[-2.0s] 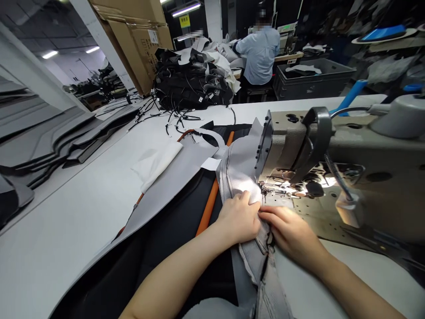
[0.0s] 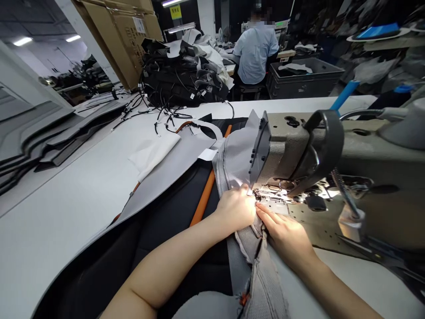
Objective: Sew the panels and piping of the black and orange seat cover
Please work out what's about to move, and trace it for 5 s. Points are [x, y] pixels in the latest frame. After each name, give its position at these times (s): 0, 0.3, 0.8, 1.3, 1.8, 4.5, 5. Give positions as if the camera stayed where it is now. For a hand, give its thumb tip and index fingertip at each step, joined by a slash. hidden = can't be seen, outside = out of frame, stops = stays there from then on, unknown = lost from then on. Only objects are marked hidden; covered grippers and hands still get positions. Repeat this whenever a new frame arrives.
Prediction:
black, orange and grey seat cover: [196, 206] [192, 209] [192, 217] [187, 242] [199, 234] [230, 271] [230, 271]
left hand: [252, 203]/[249, 204] [251, 208]/[249, 207] [253, 204]/[251, 203] [251, 225]/[249, 220] [255, 214]/[254, 210] unknown
right hand: [274, 223]/[257, 211] [273, 224]/[256, 212] [275, 223]/[257, 210] [272, 240]/[255, 231] [277, 230]/[260, 220] unknown

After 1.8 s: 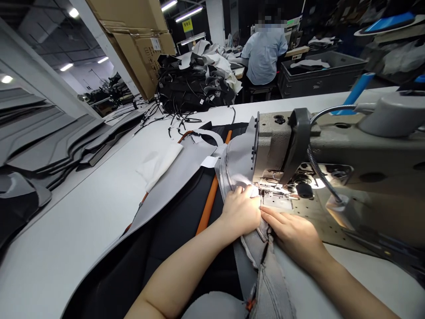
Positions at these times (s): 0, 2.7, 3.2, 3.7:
black, orange and grey seat cover: [201, 213] [222, 239] [222, 239] [208, 278]
long light grey piping strip: hidden outside outside [315, 285]
right hand: [277, 222]/[261, 213] outside unknown

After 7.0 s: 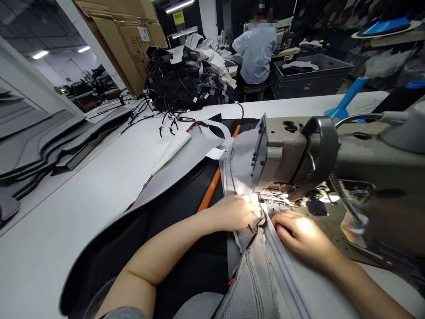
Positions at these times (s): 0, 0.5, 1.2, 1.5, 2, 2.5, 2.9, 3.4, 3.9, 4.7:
black, orange and grey seat cover: [198, 206] [196, 223] [197, 215] [201, 211] [204, 229] [191, 242] [189, 222] [195, 216] stops
long light grey piping strip: [284, 270] [290, 280] [292, 278] [308, 298] outside outside outside [281, 266] [290, 281] [285, 274]
left hand: [250, 215]/[254, 221] [260, 226]/[259, 227] [274, 242]/[253, 223] [249, 256]/[255, 218] [255, 274]/[249, 260] [214, 204]/[217, 211] [225, 252]/[225, 252] [252, 266]/[263, 244] [267, 229]/[260, 224] [266, 222]/[257, 214]
right hand: [279, 222]/[275, 229] [272, 227]/[261, 216] [268, 231]/[281, 243] [274, 227]/[287, 240] [269, 280]/[272, 284] [249, 254]/[244, 257] [257, 266]/[250, 266] outside [271, 218]/[264, 214] [275, 219]/[262, 210]

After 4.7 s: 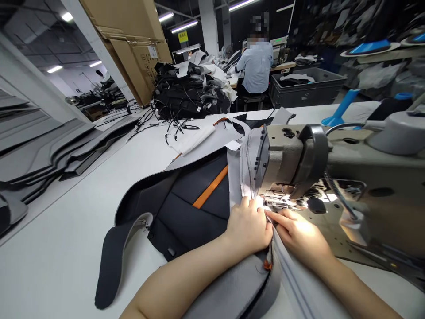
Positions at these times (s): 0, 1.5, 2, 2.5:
black, orange and grey seat cover: [203, 217] [203, 208] [198, 207] [196, 206]
long light grey piping strip: [291, 276] outside outside [313, 310]
left hand: [270, 223]/[261, 216] [275, 250]/[263, 237] [249, 222]/[254, 222] [251, 225]/[254, 224]
right hand: [279, 221]/[266, 213] [258, 252]/[247, 247] [280, 238]/[266, 226] [295, 250]/[278, 253]

